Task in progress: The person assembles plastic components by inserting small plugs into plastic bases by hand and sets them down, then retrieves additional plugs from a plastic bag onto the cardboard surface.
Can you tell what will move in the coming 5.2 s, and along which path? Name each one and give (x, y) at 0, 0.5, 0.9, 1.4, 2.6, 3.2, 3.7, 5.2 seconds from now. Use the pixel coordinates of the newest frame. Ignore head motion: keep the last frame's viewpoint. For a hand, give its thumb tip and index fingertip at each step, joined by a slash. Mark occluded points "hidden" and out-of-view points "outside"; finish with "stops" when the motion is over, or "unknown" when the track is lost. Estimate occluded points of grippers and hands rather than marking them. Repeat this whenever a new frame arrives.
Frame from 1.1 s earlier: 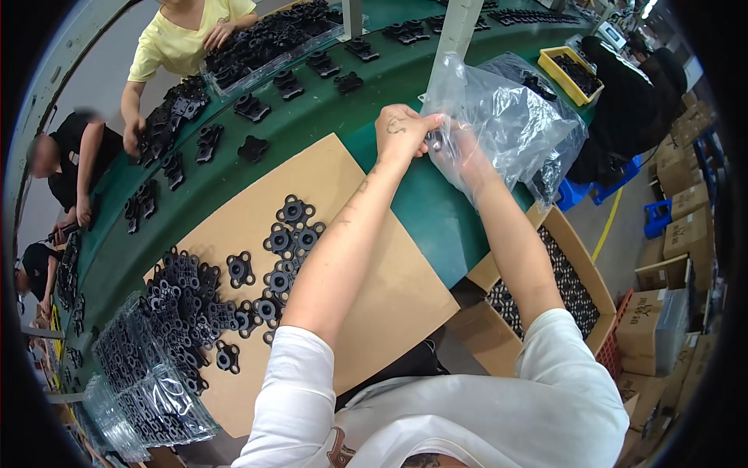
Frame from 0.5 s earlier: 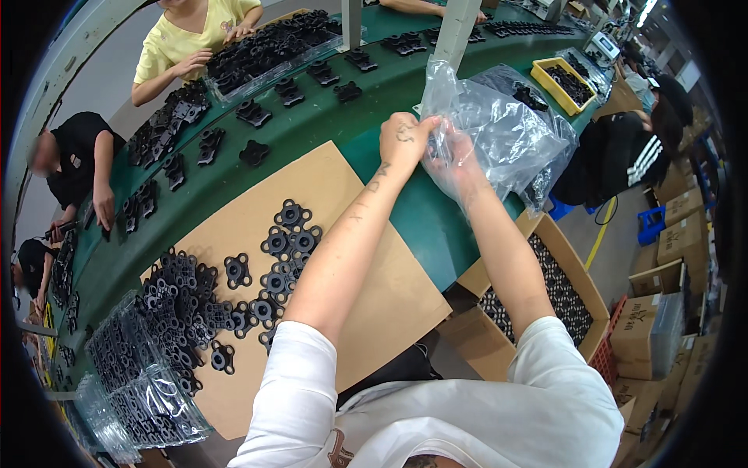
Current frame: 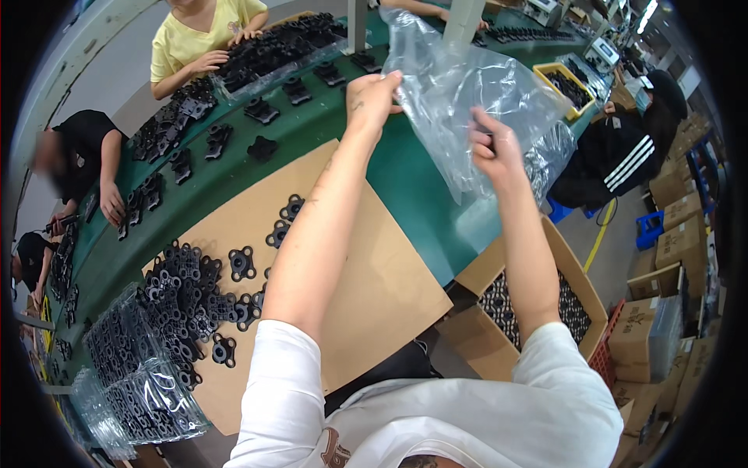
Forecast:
clear plastic bag: (467, 99) (413, 118) (406, 129) (386, 123) (296, 420) (282, 451) (429, 359) hidden
handful of small black plugs: (484, 136) (559, 175) (465, 192) hidden hidden hidden hidden hidden
left hand: (396, 75)/(401, 89) (326, 82)/(327, 92) (364, 131)/(363, 128) (347, 86)/(348, 86) (304, 424)/(298, 423) (284, 465)/(269, 462) (406, 380)/(412, 356) (448, 278)/(445, 262)
right hand: (480, 114)/(474, 110) (556, 151)/(546, 146) (463, 168)/(457, 168) (362, 127)/(355, 128) (147, 212)/(133, 227) (339, 433)/(337, 436) (414, 401)/(410, 402) (412, 184)/(406, 179)

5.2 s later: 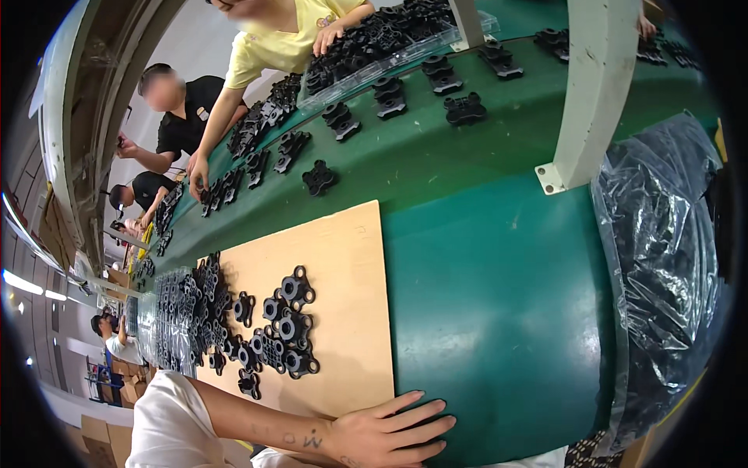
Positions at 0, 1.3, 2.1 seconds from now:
left hand: (420, 463)/(441, 443) (270, 420)/(271, 414) (156, 282)/(162, 274)
right hand: (535, 262)/(531, 252) outside (193, 256)/(193, 250)

